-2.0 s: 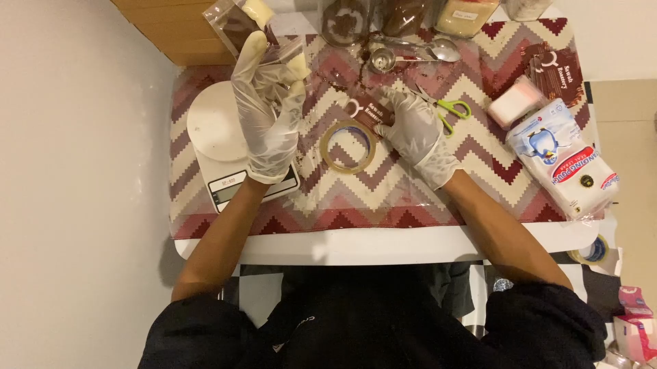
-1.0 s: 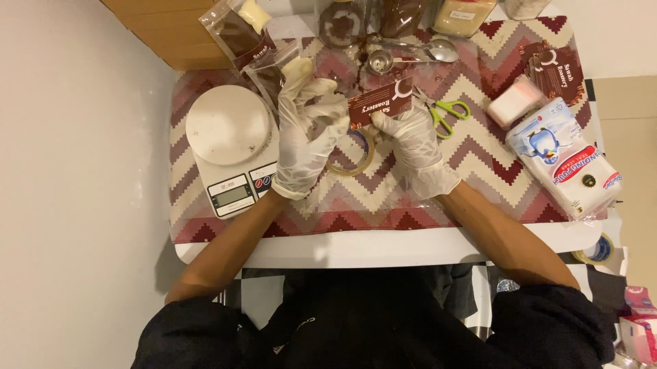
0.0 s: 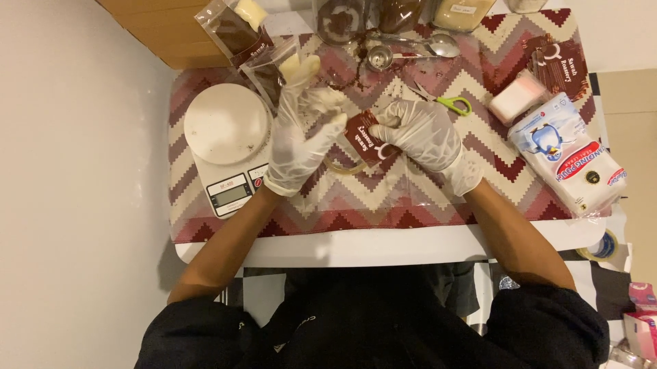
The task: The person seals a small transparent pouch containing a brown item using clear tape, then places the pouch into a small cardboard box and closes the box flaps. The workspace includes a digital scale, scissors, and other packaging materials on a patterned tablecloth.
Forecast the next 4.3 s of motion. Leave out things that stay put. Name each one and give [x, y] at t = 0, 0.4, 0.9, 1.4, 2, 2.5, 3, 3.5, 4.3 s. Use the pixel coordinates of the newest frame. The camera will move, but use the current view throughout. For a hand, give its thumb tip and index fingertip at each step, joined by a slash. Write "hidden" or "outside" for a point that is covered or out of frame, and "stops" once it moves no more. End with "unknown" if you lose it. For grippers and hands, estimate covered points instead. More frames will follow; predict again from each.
brown Sawah Roastery label: [370, 140] [360, 147] [360, 147] [363, 157] [376, 157] [372, 127] [384, 110] stops
roll of clear tape: [347, 148] [347, 148] [347, 148] [347, 148] [347, 148] [347, 148] [347, 148] [347, 147] [356, 125]
left hand: [342, 116]/[313, 63] [348, 123]/[329, 72] [353, 123]/[333, 78] [353, 125]/[331, 74] [340, 113]/[320, 60] [348, 120]/[331, 76] [321, 93]/[296, 70] [347, 144]/[338, 116] [345, 127]/[334, 77]
right hand: [372, 128]/[381, 128] [361, 138]/[367, 134] [362, 139]/[368, 132] [359, 139]/[364, 131] [378, 125]/[374, 130] [380, 118]/[382, 109] [395, 103]/[392, 97] [391, 99]/[386, 92] [370, 144]/[374, 131]

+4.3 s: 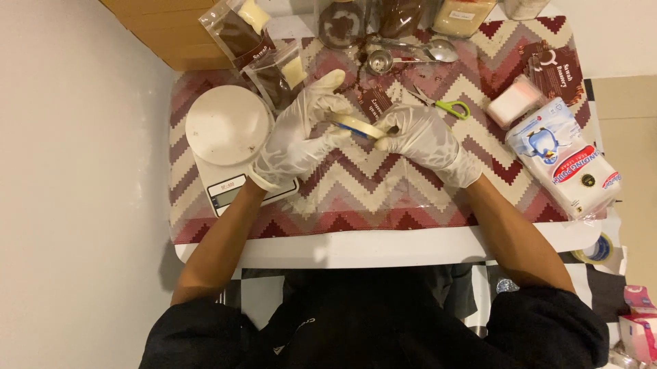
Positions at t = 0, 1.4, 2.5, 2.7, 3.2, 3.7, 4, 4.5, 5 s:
roll of clear tape: [356, 127] [352, 132] [352, 150] [351, 151] [350, 152] [349, 153] [346, 152] [349, 160] [350, 161]
green-handled scissors: [437, 105] [437, 105] [438, 107] [438, 108] [433, 110] [435, 107] [411, 111] [382, 140] [381, 140]
left hand: [346, 129]/[335, 80] [347, 117]/[333, 75] [336, 114]/[314, 68] [335, 114]/[312, 66] [333, 113]/[313, 65] [332, 114]/[311, 64] [331, 113]/[313, 63] [344, 124]/[325, 71] [341, 124]/[326, 73]
right hand: [370, 145]/[373, 133] [332, 158]/[351, 155] [395, 114]/[396, 120] [454, 111]/[454, 102] [458, 104]/[457, 105] [480, 92]/[467, 97] [410, 118]/[408, 108] [440, 172]/[392, 117] [413, 132]/[396, 127]

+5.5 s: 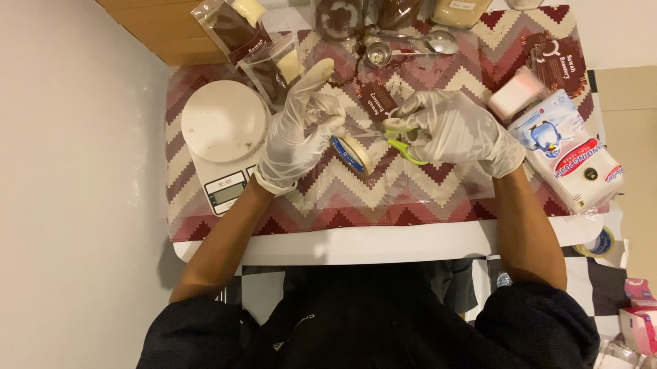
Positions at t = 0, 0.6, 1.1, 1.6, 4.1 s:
roll of clear tape: [351, 154] [351, 153] [349, 152] [348, 148] [357, 141]
green-handled scissors: [391, 139] [447, 94] stops
left hand: [329, 109]/[326, 66] [333, 124]/[324, 65] [312, 102]/[323, 60] [334, 110]/[308, 60] [329, 101]/[284, 46]
right hand: [416, 147]/[401, 120] [452, 107]/[464, 81] [363, 139]/[359, 137] [343, 151]/[343, 152] [375, 113]/[388, 102]

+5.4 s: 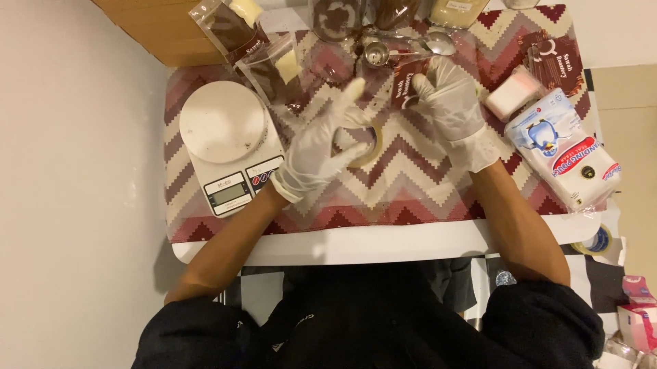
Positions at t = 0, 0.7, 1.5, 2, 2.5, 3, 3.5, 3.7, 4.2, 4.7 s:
brown Sawah Roastery label: [410, 86] [373, 122] [371, 133] [374, 143] [384, 146] [372, 133] [362, 129] [360, 128] [366, 112] [363, 107]
left hand: [364, 141]/[352, 83] [339, 116]/[322, 70] [345, 122]/[323, 69] [352, 126]/[338, 87] [332, 110]/[311, 74] [355, 128]/[334, 77] [349, 127]/[331, 79] [342, 121]/[323, 74] [254, 88]/[245, 39] [282, 86]/[261, 74]
right hand: [411, 71]/[433, 92] [374, 112]/[391, 126] [373, 122]/[387, 130] [356, 135]/[359, 127] [364, 134]/[367, 126] [358, 125]/[363, 117] [363, 123]/[375, 123] [362, 121]/[372, 120] [362, 109]/[370, 96] [360, 110]/[369, 104]

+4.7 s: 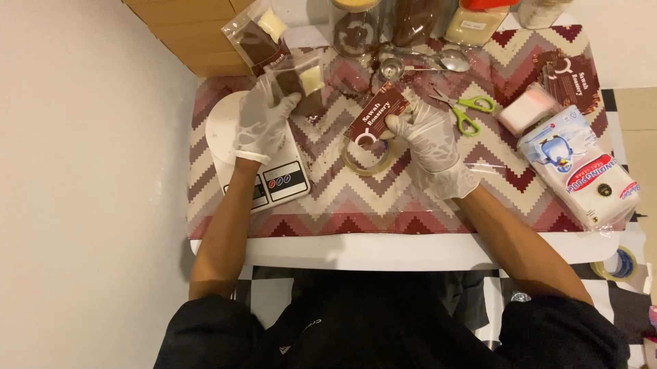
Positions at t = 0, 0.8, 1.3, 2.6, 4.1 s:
brown Sawah Roastery label: [376, 117] [369, 120] [376, 118] [367, 124] [369, 131]
clear pouch with brown and cream sachets: [299, 86] [352, 98] [367, 95] [366, 104] [366, 110]
left hand: [302, 97]/[283, 86] [330, 119]/[312, 106] [332, 121]/[315, 108] [337, 121]/[320, 110] [342, 124]/[324, 117]

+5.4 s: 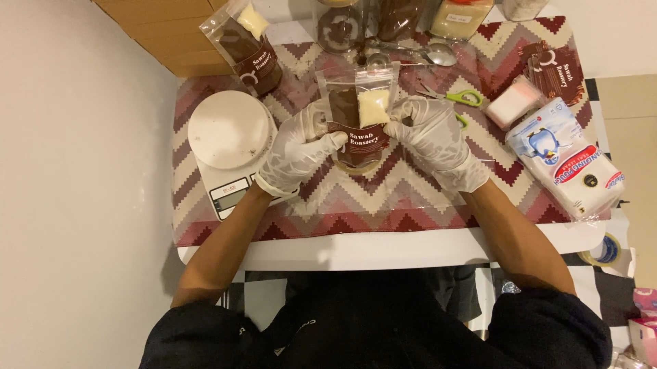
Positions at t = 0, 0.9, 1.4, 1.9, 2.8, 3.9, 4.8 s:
brown Sawah Roastery label: [362, 140] [351, 129] [348, 127] [349, 129] [361, 141] [377, 130] [367, 144]
clear pouch with brown and cream sachets: [360, 116] [345, 104] [341, 103] [345, 103] [367, 115] [393, 100] [385, 122]
left hand: [333, 124]/[314, 119] [334, 120]/[314, 118] [329, 122]/[313, 117] [332, 122]/[321, 105] [359, 145]/[354, 102] [353, 133]/[305, 87] [357, 132]/[324, 89]
right hand: [380, 125]/[389, 124] [372, 139]/[386, 101] [363, 132]/[373, 121] [368, 131]/[373, 128] [347, 142]/[363, 111] [374, 127]/[392, 96] [359, 143]/[378, 106]

